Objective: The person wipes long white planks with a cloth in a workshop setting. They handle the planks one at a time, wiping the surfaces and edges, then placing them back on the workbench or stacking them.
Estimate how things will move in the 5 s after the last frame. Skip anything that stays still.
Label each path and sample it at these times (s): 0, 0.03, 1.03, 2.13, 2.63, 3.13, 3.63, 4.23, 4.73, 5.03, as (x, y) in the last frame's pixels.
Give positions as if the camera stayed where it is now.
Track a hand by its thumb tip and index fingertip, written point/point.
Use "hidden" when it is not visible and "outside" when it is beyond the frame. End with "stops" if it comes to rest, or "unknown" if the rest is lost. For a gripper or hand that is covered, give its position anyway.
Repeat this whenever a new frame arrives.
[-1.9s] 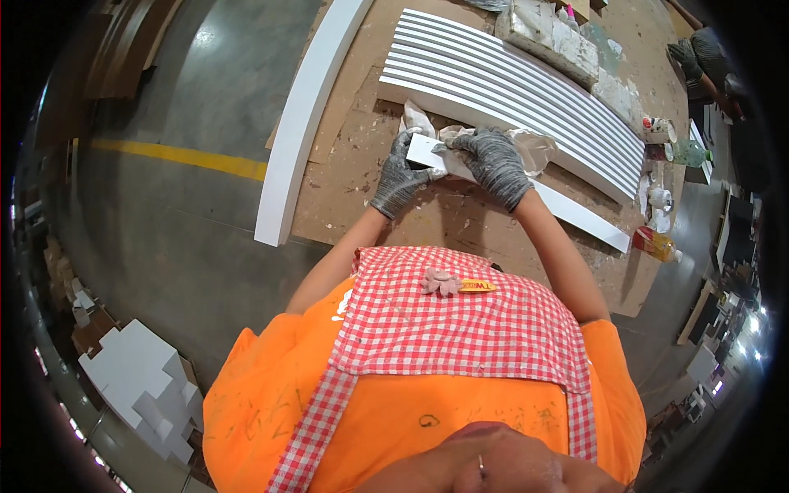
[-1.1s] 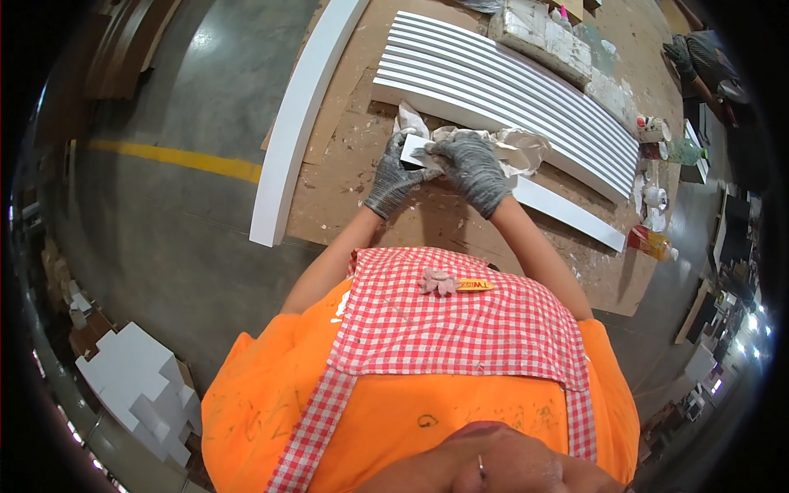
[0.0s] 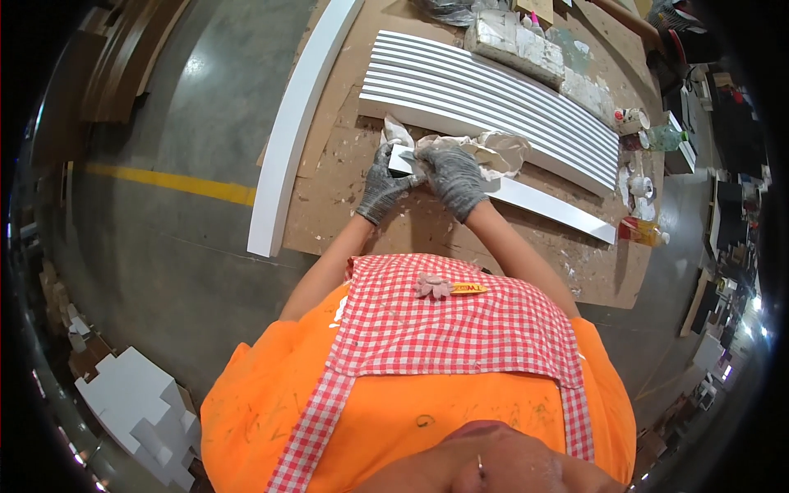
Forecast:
long white plank: (515, 194) (514, 193) (522, 216) (527, 220) (541, 219) (525, 208) (499, 184) (528, 211) (522, 209) (516, 209)
small metal scraper blade: (408, 155) (406, 154) (447, 178) (414, 210) (510, 177) (566, 190) (597, 199) (579, 221) (599, 241) (610, 252)
left hand: (421, 178)/(396, 143) (421, 178)/(396, 143) (424, 218)/(406, 169) (425, 214)/(414, 180) (415, 211)/(411, 182) (395, 178)/(394, 173) (383, 128)/(396, 145) (423, 173)/(416, 136) (402, 172)/(404, 142) (386, 167)/(391, 155)
right hand: (424, 164)/(422, 159) (419, 159)/(417, 154) (457, 197)/(461, 187) (423, 211)/(428, 199) (489, 195)/(504, 185) (591, 223)/(589, 226) (593, 207)/(594, 208) (580, 230)/(580, 230) (530, 214)/(530, 210) (607, 260)/(609, 255)

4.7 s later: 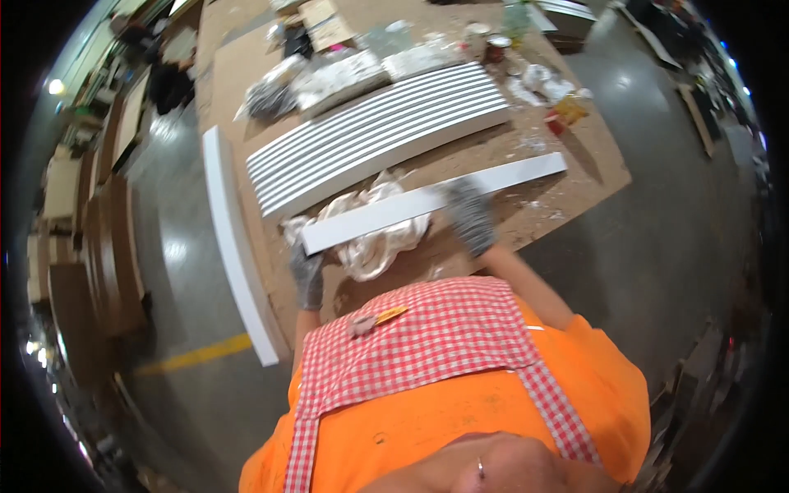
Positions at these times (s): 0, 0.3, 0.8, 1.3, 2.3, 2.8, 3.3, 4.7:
long white plank: (438, 196) (429, 201) (450, 199) (451, 205) (434, 217) (356, 216) (197, 265) (227, 230)
small metal scraper blade: (535, 157) (552, 156) (563, 162) (571, 167) (574, 164) (575, 162) (579, 161) (572, 166)
left hand: (324, 245)/(309, 224) (313, 250)/(316, 237) (307, 239)/(310, 239) (315, 244)/(313, 251) (430, 232)/(417, 208) (358, 275)/(326, 252) (219, 277)/(197, 281) (248, 261)/(216, 267)
right hand: (445, 194)/(444, 190) (556, 165)/(555, 159) (561, 171)/(562, 170) (568, 174)/(570, 173) stops

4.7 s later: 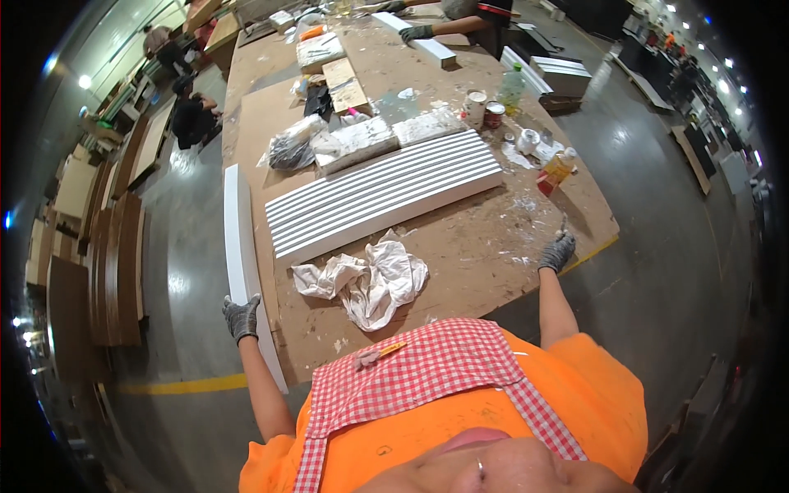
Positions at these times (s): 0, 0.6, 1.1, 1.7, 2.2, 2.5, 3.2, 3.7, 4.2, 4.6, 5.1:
long white plank: (392, 217) (392, 217) (392, 217) (392, 217) (392, 217) (392, 217) (392, 217) (392, 217) (390, 222) (479, 247) (508, 269)
small metal scraper blade: (563, 223) (560, 219) (564, 221) (568, 221) (567, 224) (564, 221) (567, 221) (533, 182) (506, 169) (602, 223) (601, 229)
left hand: (256, 298)/(225, 298) (250, 290)/(229, 288) (286, 284)/(275, 275) (316, 323)/(318, 325) (317, 332)/(316, 338) (314, 328)/(313, 333) (313, 323)/(310, 326) (280, 291)/(275, 282) (285, 265)/(284, 265) (333, 260)/(335, 260) (418, 284)/(404, 263)
right hand: (561, 232)/(562, 232) (559, 229)/(560, 230) (560, 230)/(562, 232) (562, 231)/(564, 231) (560, 233)/(563, 232) (560, 228)/(562, 229) (562, 228)/(564, 230) (529, 190)/(528, 191) (503, 178)/(504, 182) (595, 228)/(596, 231) (598, 236)/(600, 237)

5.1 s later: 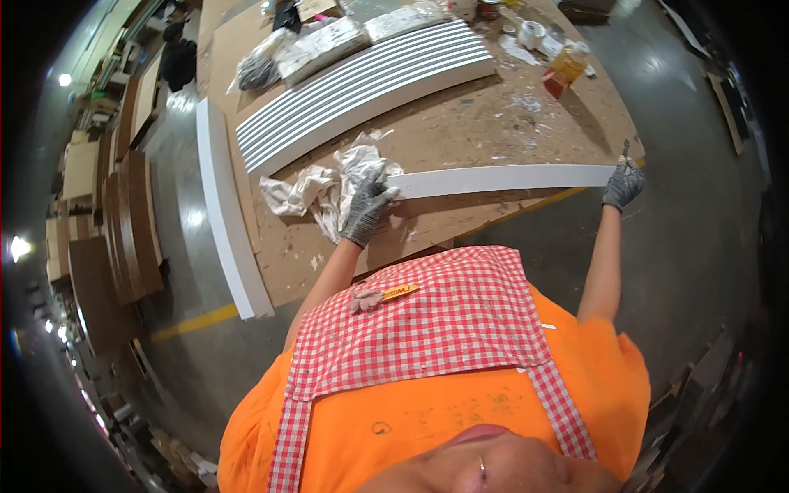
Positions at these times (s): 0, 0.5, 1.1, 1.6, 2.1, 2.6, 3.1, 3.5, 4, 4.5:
long white plank: (508, 177) (519, 179) (516, 181) (524, 178) (526, 180) (528, 179) (520, 179) (521, 180) (514, 179) (513, 177)
small metal scraper blade: (625, 149) (403, 176) hidden hidden (534, 177) (574, 175) (619, 176) (499, 171) (408, 175) (400, 176)
left hand: (396, 192)/(384, 168) (400, 203)/(391, 181) (404, 206)/(397, 186) (396, 206)/(391, 187) (393, 205)/(386, 190) (394, 206)/(388, 190) (393, 206)/(383, 187) (399, 204)/(394, 179) stops
right hand: (621, 157)/(624, 158) (417, 186)/(418, 177) (507, 182)/(511, 177) (516, 188)/(517, 188) (540, 186)/(541, 187) (582, 181)/(583, 185) (620, 180)/(619, 179) (507, 185)/(510, 186) (420, 186)/(421, 182) (411, 188)/(414, 184)

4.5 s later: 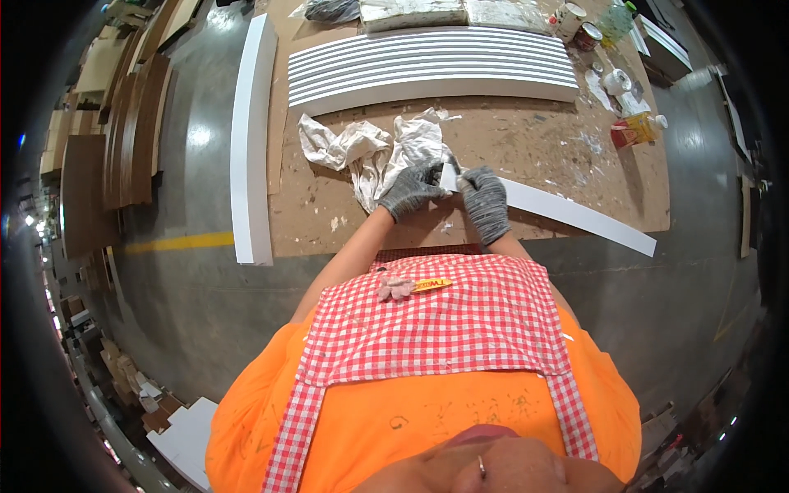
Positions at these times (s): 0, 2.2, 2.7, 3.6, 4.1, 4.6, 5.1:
long white plank: (558, 207) (564, 210) (558, 207) (553, 187) (551, 189) (547, 194) (543, 192)
small metal scraper blade: (454, 165) (650, 246) (662, 236) (662, 225) (552, 166) (451, 166) (543, 176)
left hand: (445, 193)/(442, 170) (437, 192)/(438, 174) (445, 190)/(443, 174) (438, 174)/(439, 166) (432, 172)/(415, 145) (428, 176)/(407, 148) (425, 169)/(415, 154)
right hand: (461, 181)/(464, 178) (643, 253)/(642, 254) (659, 248)/(654, 251) (659, 228)/(654, 223) (553, 174)/(555, 170) (456, 178)/(461, 176) (637, 216)/(637, 221)

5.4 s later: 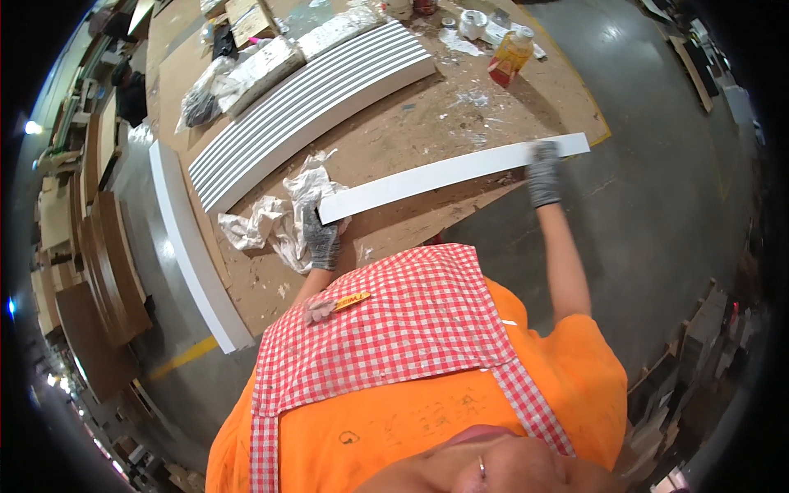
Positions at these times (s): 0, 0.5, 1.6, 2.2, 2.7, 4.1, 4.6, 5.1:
crumpled white cloth: (284, 216) (284, 216) (284, 216) (255, 207) (391, 180) (352, 207) (371, 206) (590, 177)
small metal scraper blade: (468, 145) (530, 123) (263, 69) stops
left hand: (334, 211)/(319, 201) (341, 210)/(325, 199) (368, 212)/(346, 188) (362, 212)/(331, 189) (351, 215)/(315, 188) (355, 215)/(336, 195) (347, 221)/(326, 196) (345, 222)/(326, 197)
right hand: (535, 147)/(538, 148) (527, 122)/(531, 121) (274, 208)/(257, 175) (268, 180)/(239, 180) (403, 147)/(379, 146) (358, 224)/(344, 192) (385, 224)/(369, 205) (584, 153)/(582, 152)

